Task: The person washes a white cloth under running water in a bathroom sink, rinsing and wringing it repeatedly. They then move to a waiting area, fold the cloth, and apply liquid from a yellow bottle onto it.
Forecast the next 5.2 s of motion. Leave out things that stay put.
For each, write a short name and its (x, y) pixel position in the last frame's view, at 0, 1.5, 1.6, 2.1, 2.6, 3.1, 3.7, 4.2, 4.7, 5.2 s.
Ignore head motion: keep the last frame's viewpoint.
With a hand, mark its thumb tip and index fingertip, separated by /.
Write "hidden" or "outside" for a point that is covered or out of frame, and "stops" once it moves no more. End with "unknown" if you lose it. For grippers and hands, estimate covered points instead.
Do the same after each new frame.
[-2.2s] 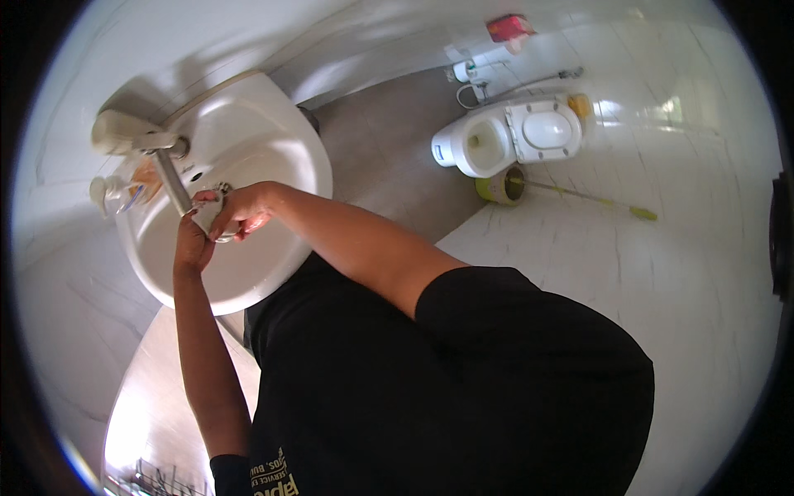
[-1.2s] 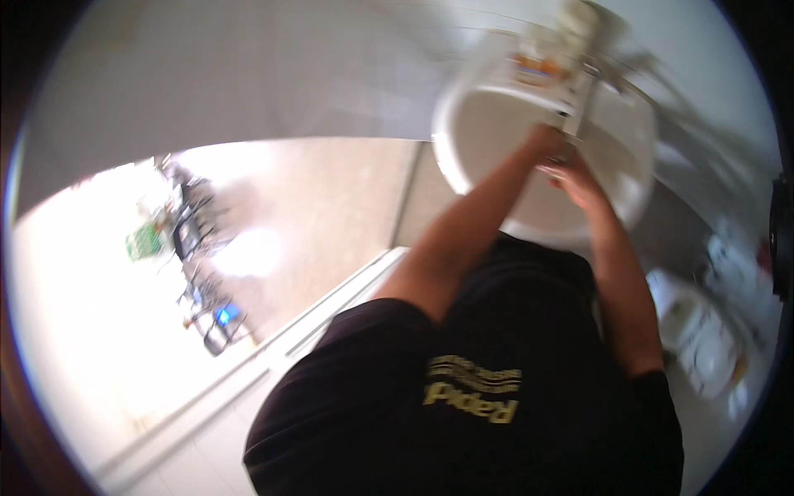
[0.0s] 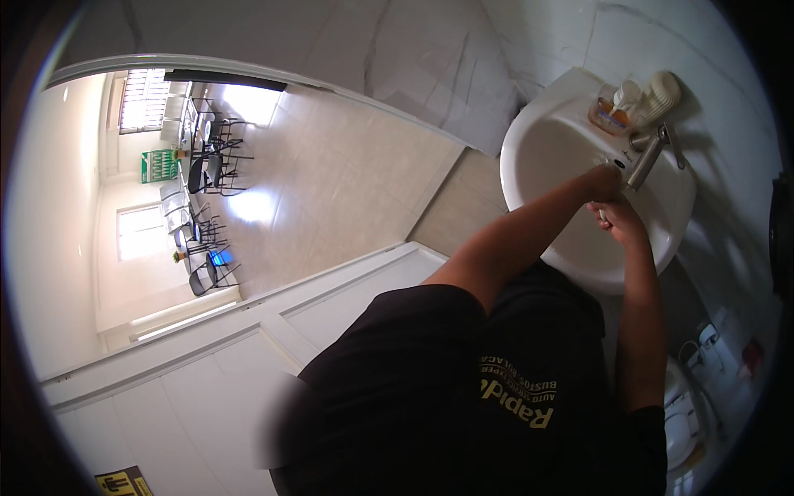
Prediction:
white cloth: (603, 213) (619, 205) (620, 204) (611, 202) (612, 216) (603, 207) (593, 198) (613, 212) (632, 209) (620, 200)
left hand: (614, 193)/(612, 187) (627, 194)/(621, 187) (626, 195)/(622, 187) (616, 191)/(620, 186) (597, 218)/(629, 184) (595, 202)/(594, 191) (590, 219)/(596, 210) (609, 209)/(606, 209) (590, 235)/(594, 228) (599, 214)/(601, 210)
right hand: (592, 204)/(595, 201) (664, 171)/(680, 158) (666, 171)/(681, 163) (655, 189)/(647, 185) (619, 210)/(603, 204) (591, 220)/(591, 218) (591, 203)/(598, 195) (619, 199)/(612, 191) (632, 191)/(624, 197) (616, 185)/(612, 202)

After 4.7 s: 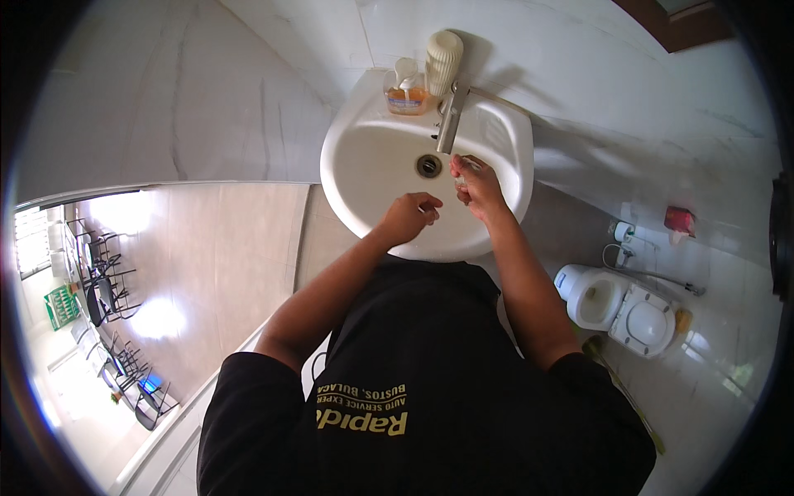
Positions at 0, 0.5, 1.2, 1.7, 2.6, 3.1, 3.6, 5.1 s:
white cloth: (464, 171) (451, 169) (459, 179) (464, 189) (460, 107) (537, 132) (528, 150) (515, 172)
left hand: (434, 215)/(437, 207) (435, 192)/(437, 188) (450, 182)/(448, 173) (449, 179)/(442, 179) (444, 193)/(449, 194) (424, 189)/(429, 189) (450, 193)/(452, 195) (460, 199)/(462, 196)
right hand: (456, 156)/(452, 165) (441, 159)/(444, 175) (472, 168)/(459, 164) (493, 175)/(481, 177) (452, 125)/(456, 109) (530, 141)/(545, 133) (515, 171)/(524, 168) (509, 187)/(513, 177)

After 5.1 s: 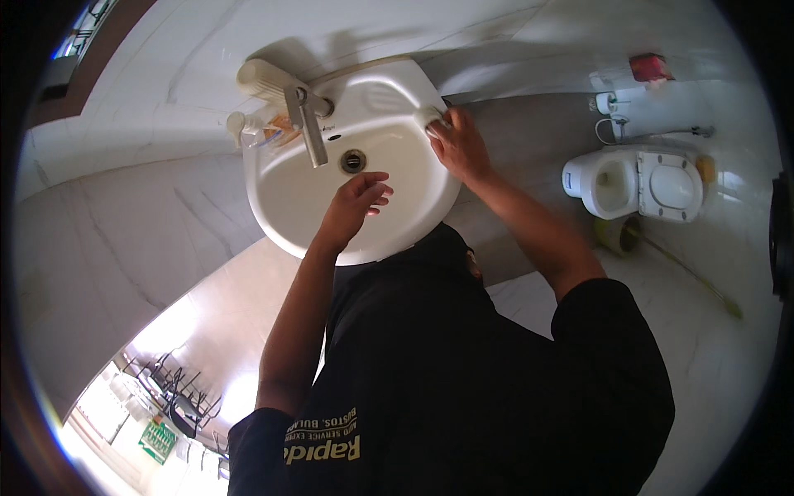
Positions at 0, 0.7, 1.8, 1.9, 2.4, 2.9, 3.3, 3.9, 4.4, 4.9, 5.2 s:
white cloth: (431, 119) hidden (268, 203) (272, 199) (260, 107) (262, 130) (269, 115) (284, 112) (286, 112) (284, 111) (301, 123)
clear pump bottle of orange soap: (269, 129) (269, 129) (269, 129) (269, 129) (269, 129) (269, 129) (266, 131) (280, 128) (285, 130) (278, 128) (242, 131)
left hand: (380, 184)/(386, 178) (294, 234)/(305, 220) (287, 218)/(261, 198) (292, 204)/(261, 189) (293, 120)/(269, 97) (284, 143)/(259, 124) (291, 141)/(278, 115) (302, 143)/(294, 116) (303, 141)/(297, 114) (301, 142)/(295, 115) (320, 134)/(312, 111)
right hand: (434, 137)/(430, 126) (298, 242)/(303, 234) (267, 215)/(275, 210) (285, 220)/(288, 215) (339, 241)/(339, 237) (278, 175)/(291, 128) (261, 137)/(268, 93) (280, 127)/(276, 83) (292, 131)/(289, 81) (286, 132)/(283, 85) (251, 129)/(251, 87)

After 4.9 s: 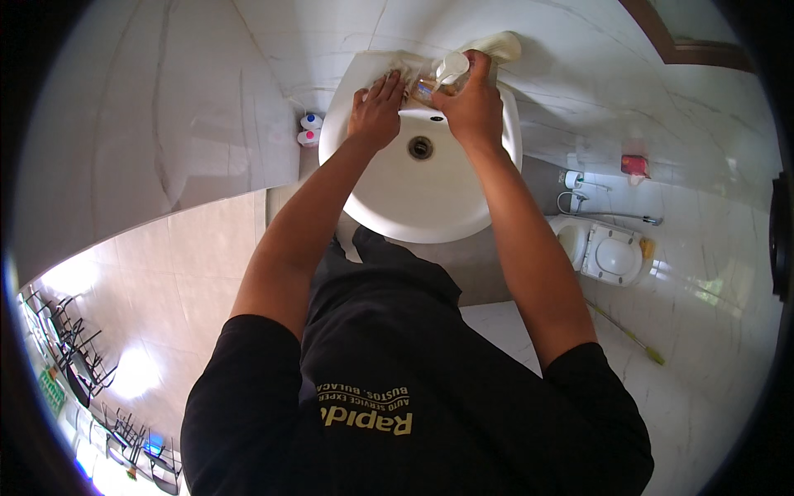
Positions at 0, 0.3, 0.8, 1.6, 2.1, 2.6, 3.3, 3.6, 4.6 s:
white cloth: (392, 71) (397, 91) (449, 163) (377, 174) (420, 168) (419, 167) (426, 179) (410, 182) (409, 168)
clear pump bottle of orange soap: (433, 83) (429, 62) (423, 71) (417, 76) stops
left hand: (390, 107)/(400, 80) (412, 110)/(413, 87) (439, 165)/(452, 142) (355, 150)/(379, 150) (392, 162)/(390, 153) (416, 210)/(410, 139) (419, 175)/(421, 170) (404, 164)/(413, 167) (413, 160)/(413, 162)
right hand: (435, 91)/(468, 56) (440, 68)/(467, 40) (428, 76)/(450, 45) (417, 148)/(436, 117) (452, 178)/(444, 172) (422, 188)/(436, 195) (417, 196)/(434, 174) (397, 200)/(417, 183) (415, 176)/(420, 172)

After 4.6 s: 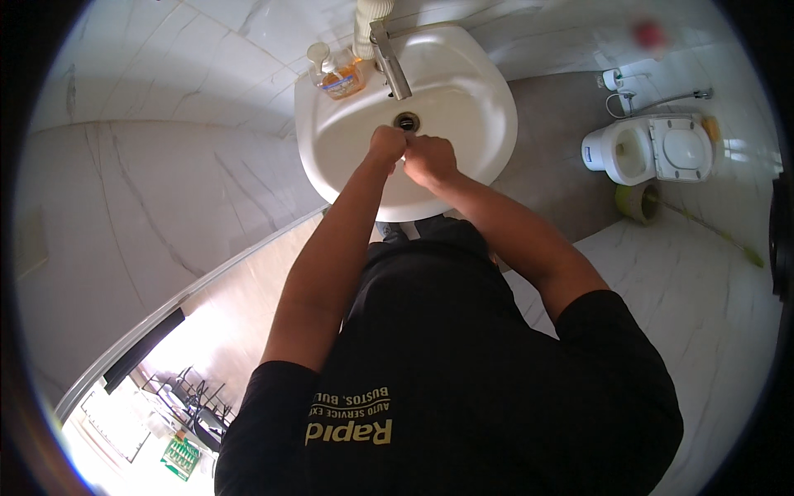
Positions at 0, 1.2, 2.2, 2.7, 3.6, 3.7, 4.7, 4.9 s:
white cloth: (404, 149) (418, 143) (421, 127) (419, 116) (417, 121) (417, 124) (412, 114) (415, 116)
left hand: (405, 139)/(407, 141) (420, 157)/(414, 157) (425, 143)/(418, 120) (424, 131)/(418, 108) (423, 125)/(413, 110) (423, 126)/(414, 111) (415, 127)/(405, 104) (412, 127)/(407, 105)
right hand: (411, 154)/(416, 147) (417, 138)/(420, 131) (387, 57)/(405, 45) (395, 50)/(400, 29) (429, 101)/(417, 99) (424, 103)/(412, 101) (419, 101)/(421, 95) (419, 104)/(417, 105)

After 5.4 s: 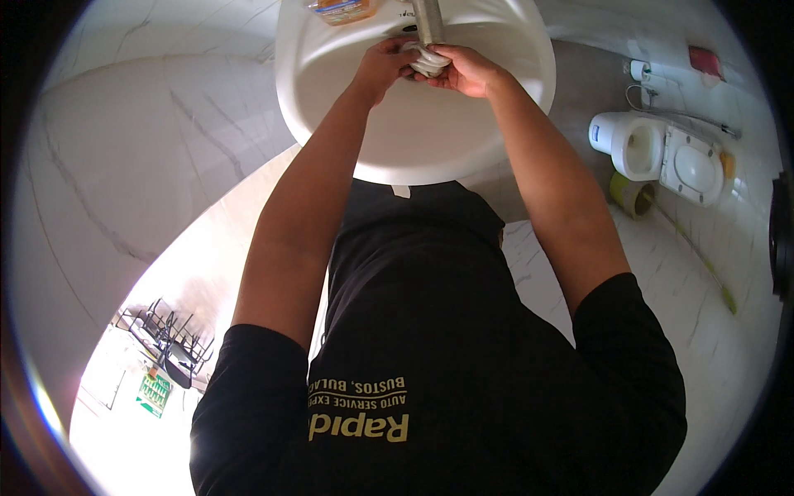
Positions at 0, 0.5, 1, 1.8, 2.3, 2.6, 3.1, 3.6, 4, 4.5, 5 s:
left hand: (418, 51)/(417, 43) (424, 62)/(425, 56) (423, 59)/(420, 57) (415, 50)/(412, 40) (421, 40)/(417, 43) (419, 40)/(418, 42) (411, 63)/(427, 41) (420, 63)/(426, 54) (420, 43)/(413, 51) (410, 54)/(410, 44) (408, 32)/(421, 39)
right hand: (428, 42)/(415, 54) (415, 91)/(415, 84) (417, 68)/(428, 60) (425, 46)/(421, 47) (424, 59)/(426, 38) (437, 43)/(430, 43) (424, 39)/(411, 58) (416, 90)/(411, 81) (412, 65)/(421, 63) (422, 61)/(424, 49) (408, 52)/(409, 49)

